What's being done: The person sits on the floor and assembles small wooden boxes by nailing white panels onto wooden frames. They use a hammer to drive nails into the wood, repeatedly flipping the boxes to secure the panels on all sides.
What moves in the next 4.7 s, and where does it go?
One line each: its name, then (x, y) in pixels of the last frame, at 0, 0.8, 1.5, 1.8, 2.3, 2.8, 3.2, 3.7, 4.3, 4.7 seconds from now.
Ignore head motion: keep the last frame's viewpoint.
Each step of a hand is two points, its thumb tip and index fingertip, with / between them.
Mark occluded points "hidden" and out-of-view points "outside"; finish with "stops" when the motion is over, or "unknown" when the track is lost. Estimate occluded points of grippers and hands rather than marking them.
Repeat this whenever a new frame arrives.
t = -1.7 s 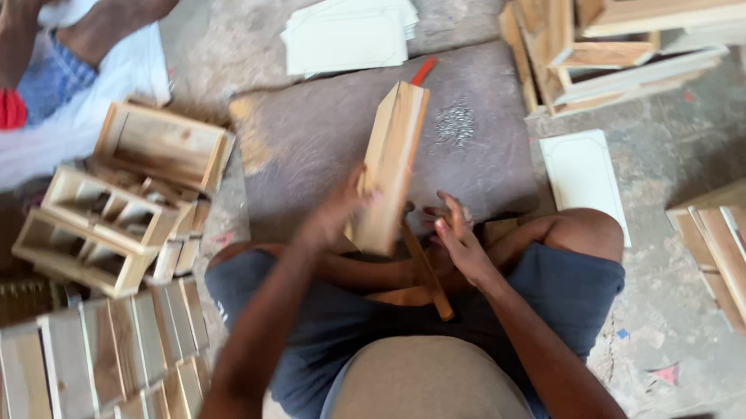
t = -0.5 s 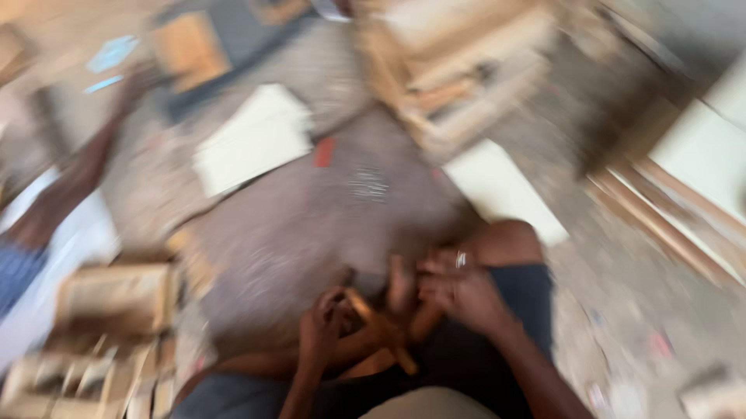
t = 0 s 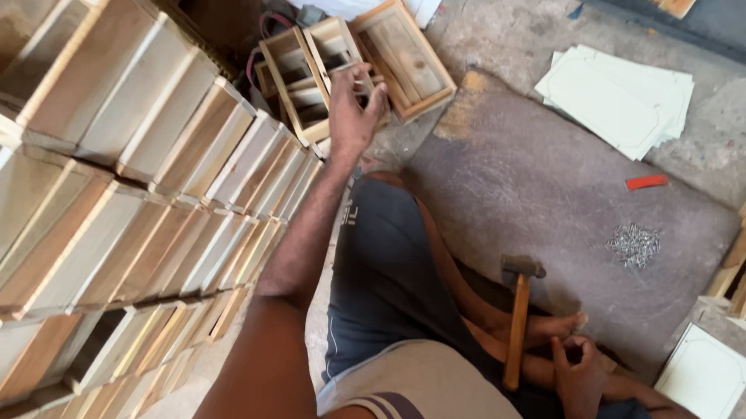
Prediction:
hammer with wooden handle: (519, 317) (519, 317) (521, 327) (531, 324) (525, 320) (526, 319) (524, 320) (527, 325) stops
open wooden box frame: hidden (443, 95) (514, 206) (511, 208) (510, 204) (508, 205) (507, 205) (513, 203) (511, 205) (506, 203)
left hand: (383, 85)/(371, 71) (468, 140)/(458, 131) (516, 193)/(523, 155) (512, 196)/(514, 161) (520, 205)/(527, 171) (517, 205)/(527, 170) (517, 205)/(527, 171) (519, 204)/(528, 172) stops
right hand: (558, 337)/(571, 342) (511, 321)/(513, 315) (506, 329)/(518, 317) (502, 332)/(520, 321) (500, 327)/(515, 326) (503, 327)/(515, 329) (503, 327)/(516, 328) (680, 399)/(686, 392) outside outside

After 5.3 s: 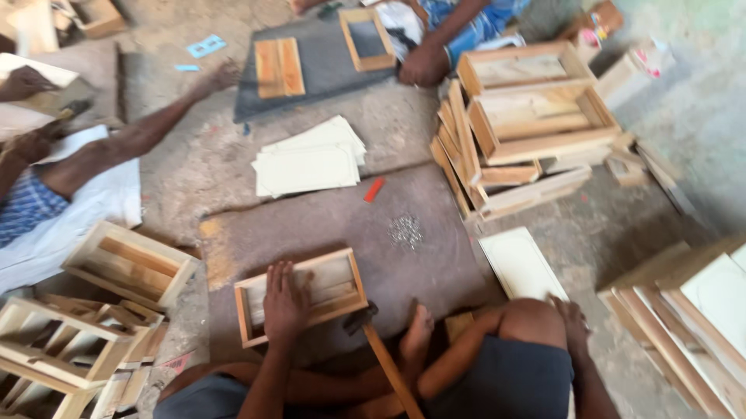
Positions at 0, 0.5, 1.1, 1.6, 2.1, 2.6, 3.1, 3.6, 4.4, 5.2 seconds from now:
open wooden box frame: (302, 296) (308, 289) (306, 300) (323, 294) (311, 288) (308, 286) (310, 277) (321, 272) (304, 276) (308, 282)
white panel with printed border: (523, 270) (571, 283) (489, 282) (317, 302) (302, 286) (302, 281) (312, 270) (325, 266) (313, 267) (313, 273)
left hand: (307, 284)/(288, 262) (311, 281)/(293, 257) (292, 282)/(285, 268) (283, 312)/(267, 304) (262, 323)/(261, 309) (271, 331)/(259, 314) (274, 334)/(257, 310) (323, 246)/(319, 234) (387, 246)/(383, 242) (344, 274)/(348, 268)
right hand: (535, 314)/(548, 285) (585, 321)/(603, 296) (513, 356)/(476, 299) (373, 323)/(348, 283) (362, 298)/(366, 262) (362, 295)/(362, 276) (361, 290)/(362, 275) (360, 293)/(362, 277) (362, 298)/(363, 285) (362, 294)/(362, 278)

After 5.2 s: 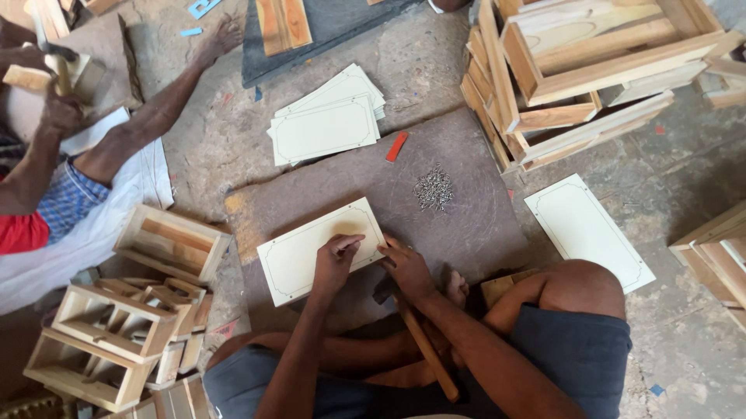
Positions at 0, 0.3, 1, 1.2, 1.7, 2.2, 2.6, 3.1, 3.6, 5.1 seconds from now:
hammer with wooden handle: (420, 338) (420, 338) (420, 338) (420, 338) (416, 308) (412, 271) (398, 277) (442, 317) (428, 308) (432, 297)
open wooden box frame: (322, 254) (319, 254) (323, 252) (321, 249) (321, 248) (318, 249) (320, 251) (326, 247) (347, 238) (342, 239)
white panel with printed border: (321, 250) (319, 250) (323, 249) (320, 246) (321, 245) (318, 247) (320, 248) (325, 243) (346, 235) (340, 235)
small metal nail: (360, 239) (355, 248) (356, 258) (358, 257) (360, 257) (358, 259) (355, 255) stops
left hand: (358, 244)/(362, 237) (361, 251)/(363, 246) (368, 254)/(364, 250) (370, 259)/(366, 257) (370, 258)/(367, 256) (368, 260)/(366, 250) (368, 264)/(358, 219) (313, 293)/(307, 229) (319, 303)/(303, 240) (288, 261)/(295, 264)
right hand: (380, 262)/(379, 247) (380, 265)/(379, 247) (388, 262)/(381, 246) (380, 262)/(380, 244) (415, 328)/(424, 326) (418, 295)/(424, 280) (411, 299)/(419, 290) (437, 330)/(446, 331) (420, 308)/(428, 309) (408, 275)/(411, 278)

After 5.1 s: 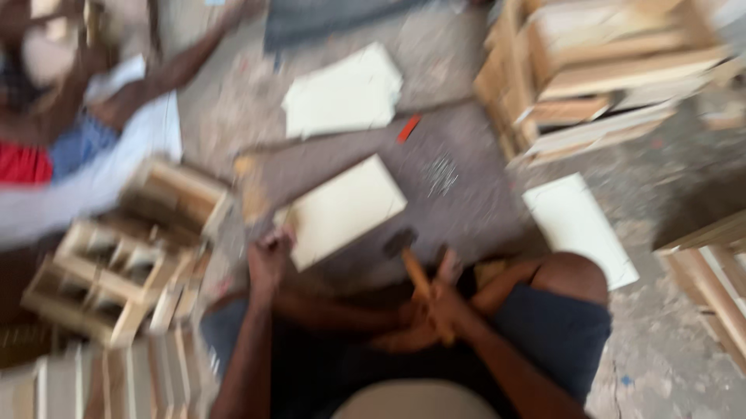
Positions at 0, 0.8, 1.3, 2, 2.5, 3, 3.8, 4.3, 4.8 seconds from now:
hammer with wooden handle: (420, 280) (398, 253) (355, 264) (346, 263) (374, 272) (354, 245) (435, 293) (434, 276) (410, 253)
open wooden box frame: (342, 214) (338, 221) (342, 221) (345, 221) (347, 221) (345, 217) (313, 201) (313, 241) (302, 243)
white panel with printed border: (340, 211) (336, 218) (340, 218) (343, 218) (346, 218) (344, 215) (314, 197) (313, 238) (301, 240)
left hand: (287, 227)/(293, 231) (310, 255)/(308, 251) (311, 253)/(310, 249) (315, 251)/(312, 246) (309, 262)/(290, 214) (310, 264)/(303, 216) (311, 209)/(309, 211) (266, 268)/(252, 271) (250, 271)/(243, 275)
right hand: (400, 257)/(402, 262) (392, 265)/(394, 268) (362, 288)/(369, 275) (358, 281)/(359, 263) (360, 289)/(367, 291) (358, 270)/(365, 261) (427, 300)/(436, 305) (423, 291)/(429, 296) (403, 264)/(407, 273)

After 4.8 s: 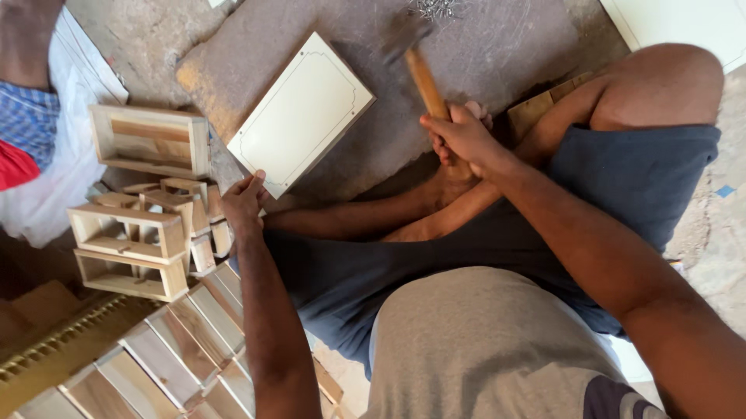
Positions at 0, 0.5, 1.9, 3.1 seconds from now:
hammer with wooden handle: (430, 97) (440, 94) (463, 105) hidden
open wooden box frame: (303, 119) (306, 117) (311, 97) (293, 98)
white panel with printed border: (300, 115) (300, 112) (308, 93) (292, 98)
left hand: (261, 171)/(259, 176) (259, 167)/(255, 170) (276, 154)/(254, 151) (330, 69)/(328, 52)
right hand: (423, 117)/(432, 125) (429, 118)/(435, 121) (376, 69)/(392, 69) (369, 60)/(380, 59)

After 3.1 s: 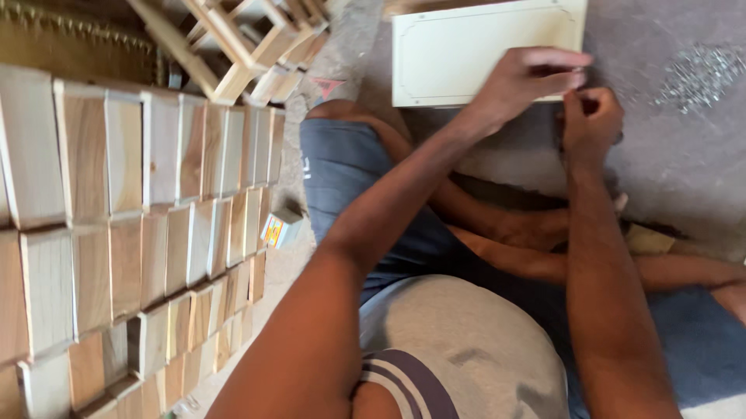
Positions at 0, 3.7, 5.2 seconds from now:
hammer with wooden handle: hidden (572, 221) (585, 212)
open wooden box frame: (490, 55) (511, 27) (522, 71)
white panel with printed border: (490, 54) (505, 58) (524, 65)
left hand: (578, 74)/(587, 59) outside (438, 71)/(433, 70)
right hand: (569, 91)/(575, 99) (562, 208)/(581, 173) (611, 79)/(629, 86)

